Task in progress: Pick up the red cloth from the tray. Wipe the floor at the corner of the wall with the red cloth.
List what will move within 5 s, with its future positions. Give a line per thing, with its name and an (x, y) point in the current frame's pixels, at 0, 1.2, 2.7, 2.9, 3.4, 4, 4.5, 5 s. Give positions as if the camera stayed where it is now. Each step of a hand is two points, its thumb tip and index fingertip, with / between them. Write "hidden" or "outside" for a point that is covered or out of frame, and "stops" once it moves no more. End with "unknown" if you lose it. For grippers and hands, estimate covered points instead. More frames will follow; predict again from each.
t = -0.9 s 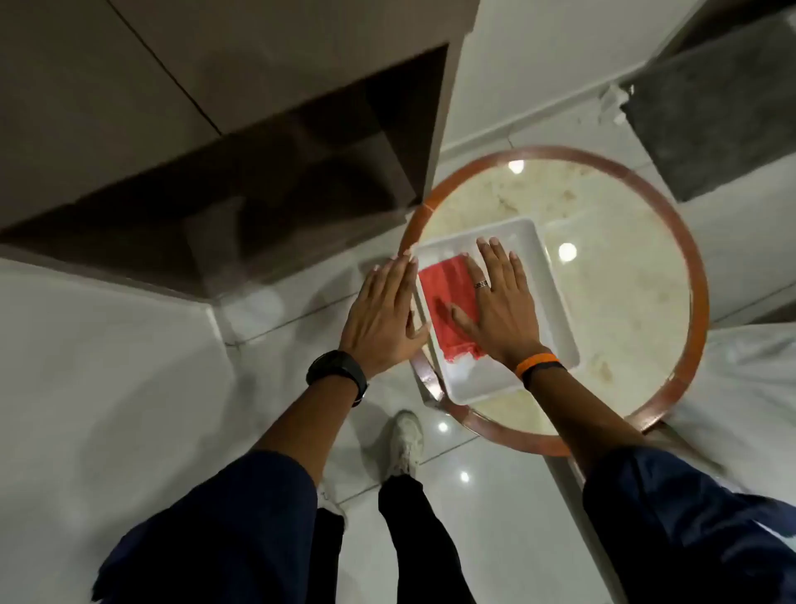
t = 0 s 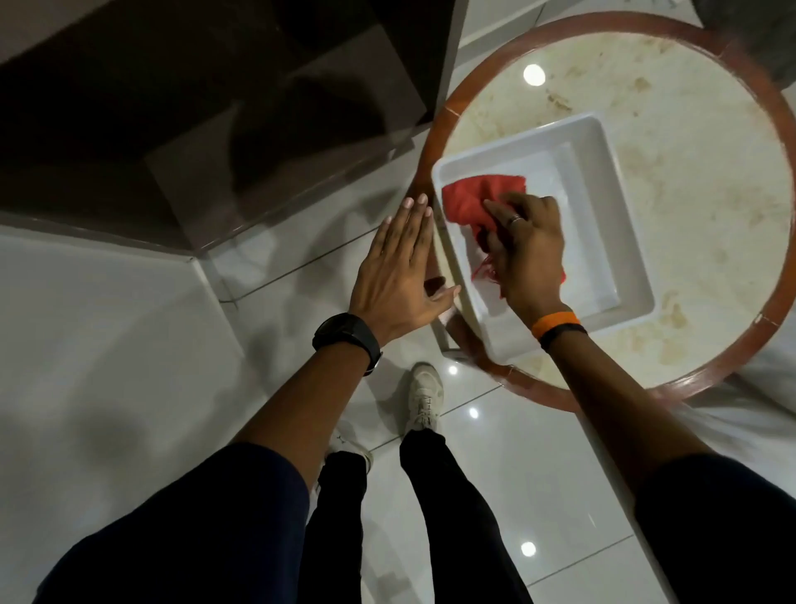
red cloth: (493, 227) (232, 318) (256, 357) (263, 377) (266, 389) (281, 415) (291, 446) (312, 389)
left hand: (453, 286)/(416, 213) (239, 363)/(224, 324) (238, 382)/(225, 333) (243, 389)/(230, 340) (250, 409)/(239, 358) (257, 424)/(247, 373) (261, 431)/(250, 387) (283, 377)/(281, 365)
right hand: (498, 226)/(500, 198) (224, 319)/(232, 307) (250, 353)/(247, 351) (254, 376)/(260, 366) (263, 391)/(270, 382) (274, 411)/(281, 406) (292, 425)/(283, 434) (339, 359)/(311, 361)

